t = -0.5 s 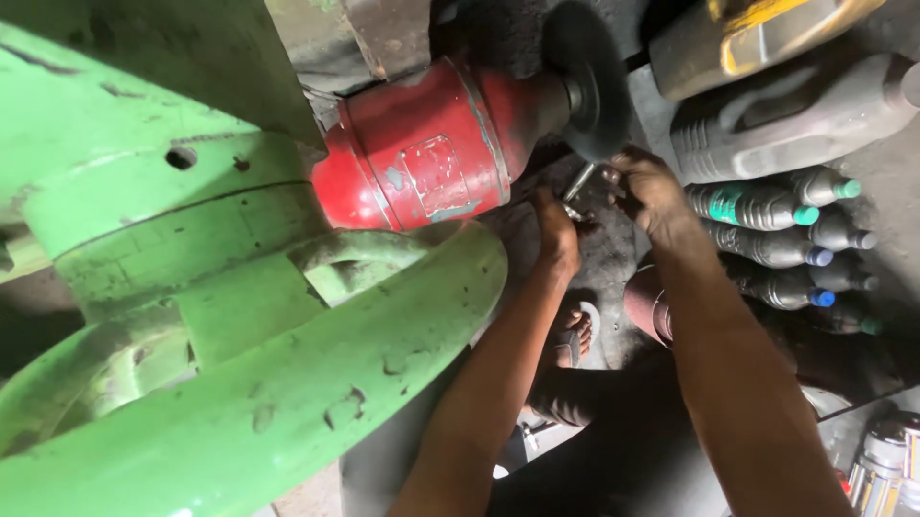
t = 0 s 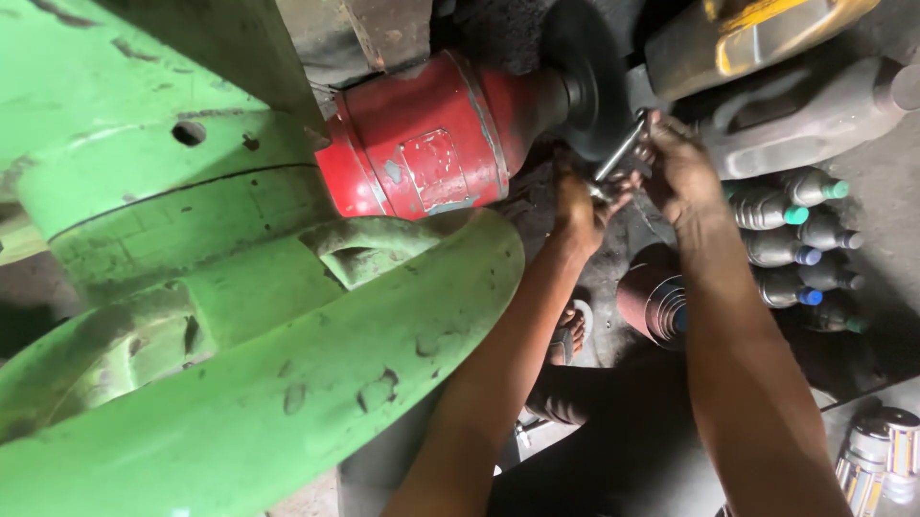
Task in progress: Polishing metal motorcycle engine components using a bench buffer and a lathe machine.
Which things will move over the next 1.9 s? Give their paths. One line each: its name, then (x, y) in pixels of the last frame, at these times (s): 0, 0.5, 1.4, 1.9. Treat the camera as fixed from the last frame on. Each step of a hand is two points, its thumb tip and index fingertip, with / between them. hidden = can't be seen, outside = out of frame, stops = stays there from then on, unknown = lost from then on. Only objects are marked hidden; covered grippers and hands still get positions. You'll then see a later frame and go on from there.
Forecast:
shiny metal engine valve: (618, 152) (577, 177) (575, 176) (598, 166)
left hand: (558, 156)/(612, 159) (545, 169)/(589, 172) (538, 165)/(582, 179) (547, 163)/(590, 164)
right hand: (655, 115)/(645, 119) (616, 147)/(610, 151) (614, 141)/(607, 143) (632, 132)/(626, 130)

